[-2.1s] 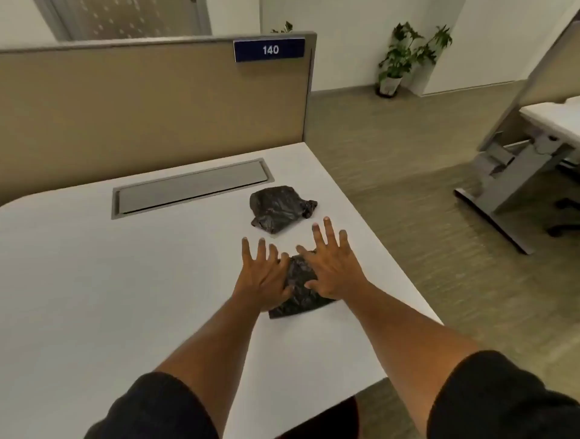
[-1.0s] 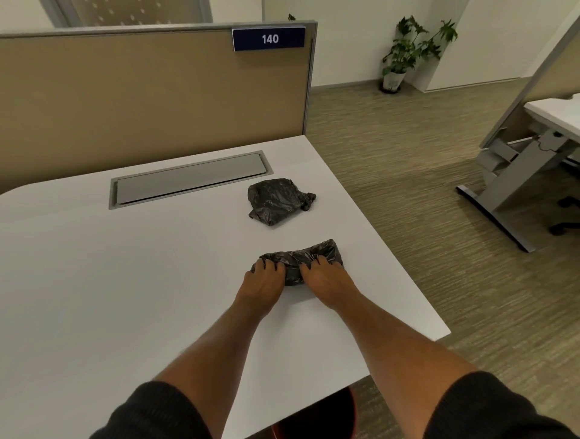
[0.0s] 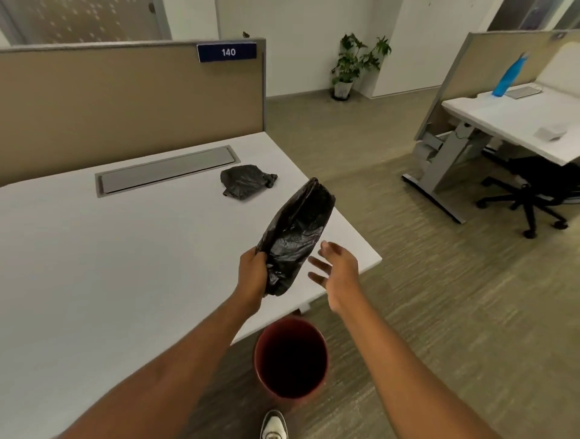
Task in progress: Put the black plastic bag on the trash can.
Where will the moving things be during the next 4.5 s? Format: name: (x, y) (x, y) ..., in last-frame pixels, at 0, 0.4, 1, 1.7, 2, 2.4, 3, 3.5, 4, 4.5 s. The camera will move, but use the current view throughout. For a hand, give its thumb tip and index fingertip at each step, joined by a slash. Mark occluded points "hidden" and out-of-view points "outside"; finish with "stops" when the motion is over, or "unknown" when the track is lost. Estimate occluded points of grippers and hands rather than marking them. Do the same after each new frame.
black plastic bag: (295, 235) (309, 329) outside outside outside (371, 404) (356, 390) (345, 409) (354, 413) (351, 412)
left hand: (264, 261)/(274, 262) (263, 348)/(294, 362) (264, 416)/(296, 429) (329, 413)/(342, 428) (338, 401)/(348, 418) outside/(331, 389) (299, 389)/(306, 397) (240, 413)/(250, 413) (366, 430)/(320, 383) (291, 407)/(299, 392)
right hand: (321, 246)/(325, 244) (341, 353)/(338, 344) (414, 421)/(403, 418) (453, 378)/(452, 383) outside (396, 390)/(401, 400) (393, 374)/(393, 372) (395, 375)/(395, 373) (363, 390)/(385, 410) (373, 366)/(378, 364)

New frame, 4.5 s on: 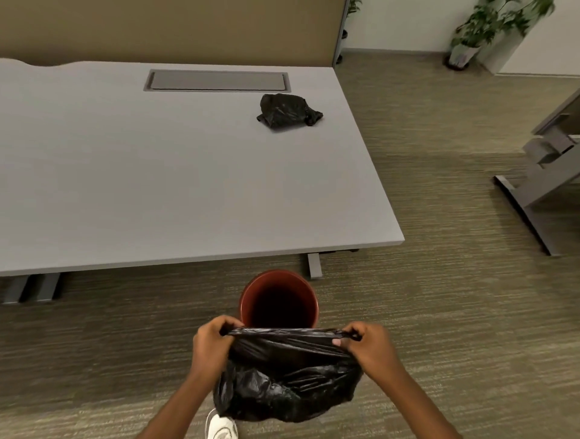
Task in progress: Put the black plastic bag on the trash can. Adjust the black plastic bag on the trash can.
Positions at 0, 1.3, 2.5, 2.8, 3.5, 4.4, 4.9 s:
black plastic bag: (286, 375) (274, 309) (276, 306) (276, 306) stops
left hand: (232, 341)/(244, 330) (259, 268)/(256, 268) (244, 317)/(244, 324) (247, 321)/(249, 319) (239, 332)/(246, 323) (238, 336)/(244, 332) (237, 301)/(234, 302)
right hand: (333, 343)/(339, 342) (307, 276)/(307, 280) (315, 312)/(318, 317) (291, 300)/(292, 305) (310, 335)/(308, 331) (320, 334)/(307, 329) (317, 307)/(314, 310)

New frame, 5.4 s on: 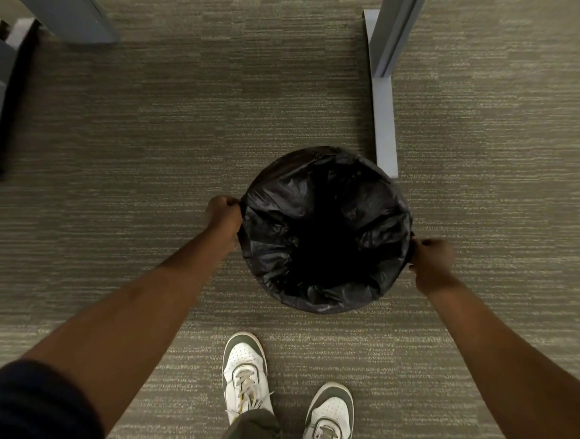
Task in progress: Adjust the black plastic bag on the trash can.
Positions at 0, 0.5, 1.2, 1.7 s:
black plastic bag: (325, 230) (322, 226) (317, 170) (319, 166)
red round trash can: (325, 234) (323, 229) (317, 174) (319, 171)
left hand: (238, 206)/(243, 209) (242, 238)/(242, 253) (251, 184)/(242, 184) (274, 258)/(241, 221)
right hand: (407, 237)/(416, 254) (387, 238)/(389, 242) (379, 194)/(377, 198) (334, 246)/(366, 188)

